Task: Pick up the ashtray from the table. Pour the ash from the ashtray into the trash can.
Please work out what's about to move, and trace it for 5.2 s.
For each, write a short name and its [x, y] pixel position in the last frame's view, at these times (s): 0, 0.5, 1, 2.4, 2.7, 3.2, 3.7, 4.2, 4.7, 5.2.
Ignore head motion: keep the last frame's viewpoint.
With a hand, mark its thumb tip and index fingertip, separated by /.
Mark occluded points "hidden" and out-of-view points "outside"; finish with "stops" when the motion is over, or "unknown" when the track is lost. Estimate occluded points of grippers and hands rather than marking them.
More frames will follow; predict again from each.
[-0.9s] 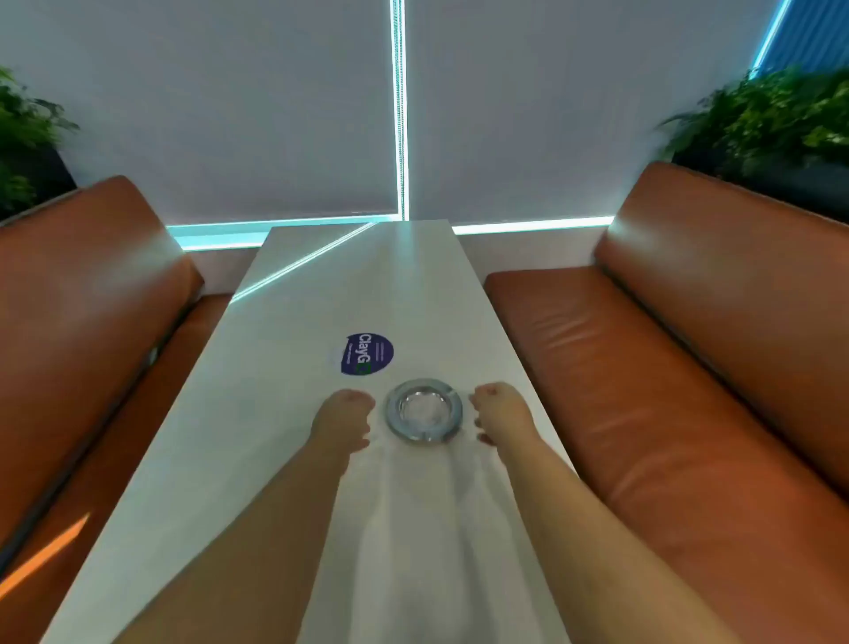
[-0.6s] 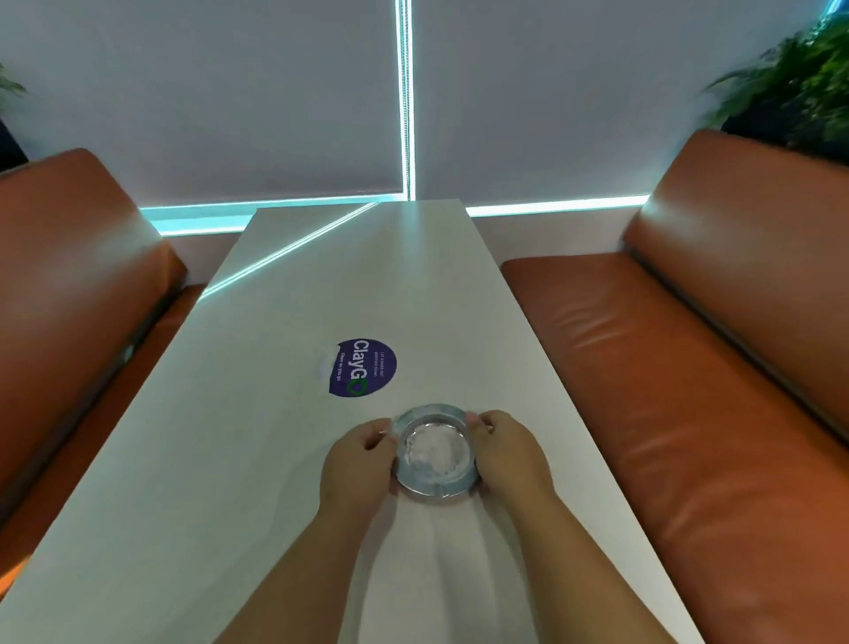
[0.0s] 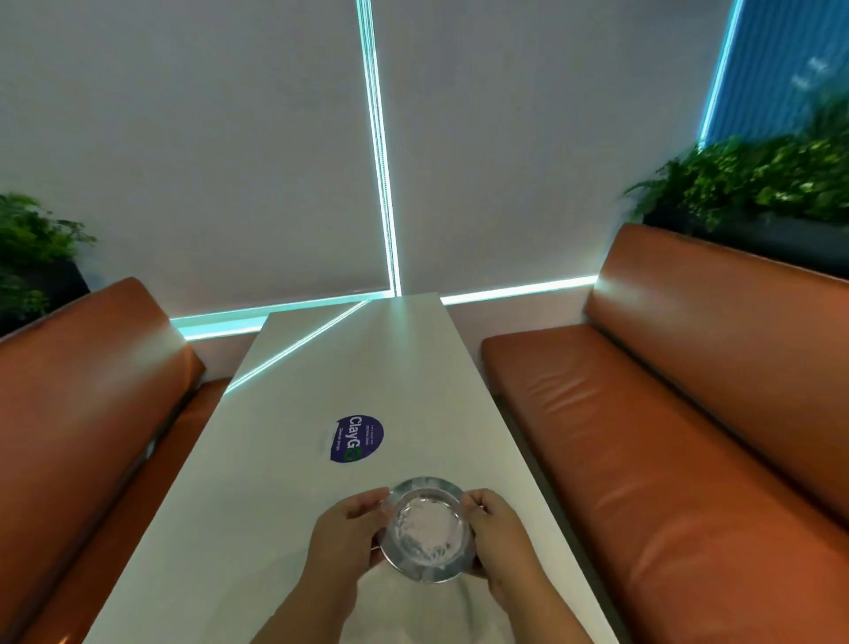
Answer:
round metal ashtray: [428, 528] outside hidden outside outside outside outside outside outside outside
left hand: [390, 514]/[395, 502] outside unknown
right hand: [459, 502]/[450, 512] outside unknown

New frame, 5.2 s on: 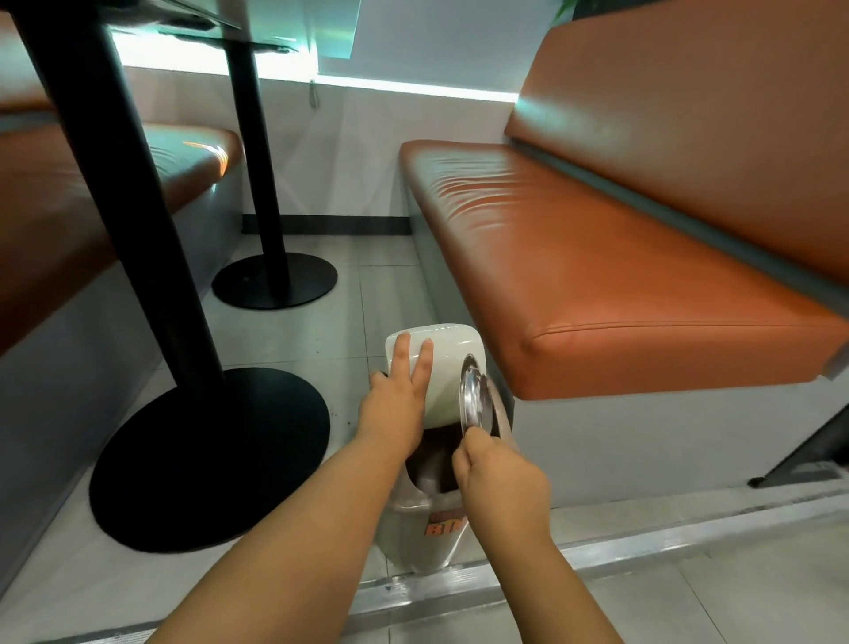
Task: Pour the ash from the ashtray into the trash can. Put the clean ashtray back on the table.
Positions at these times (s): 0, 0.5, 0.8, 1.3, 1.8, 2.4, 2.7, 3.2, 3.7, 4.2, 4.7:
round metal ashtray: [475, 401] [467, 416] [471, 429] [510, 377] [497, 337] outside outside outside outside outside outside
white trash can swing lid: [436, 373] [437, 373] [437, 373] [450, 424] [450, 424] [450, 424] [450, 424] hidden hidden hidden hidden
left hand: [412, 415]/[425, 336] [410, 409]/[425, 334] [410, 414]/[423, 336] [458, 383]/[413, 318] [446, 329]/[459, 320] outside outside outside outside outside outside
right hand: [465, 445]/[471, 462] [463, 465]/[466, 474] [463, 474]/[467, 484] [517, 395]/[503, 403] [526, 342]/[519, 355] outside outside outside outside outside outside

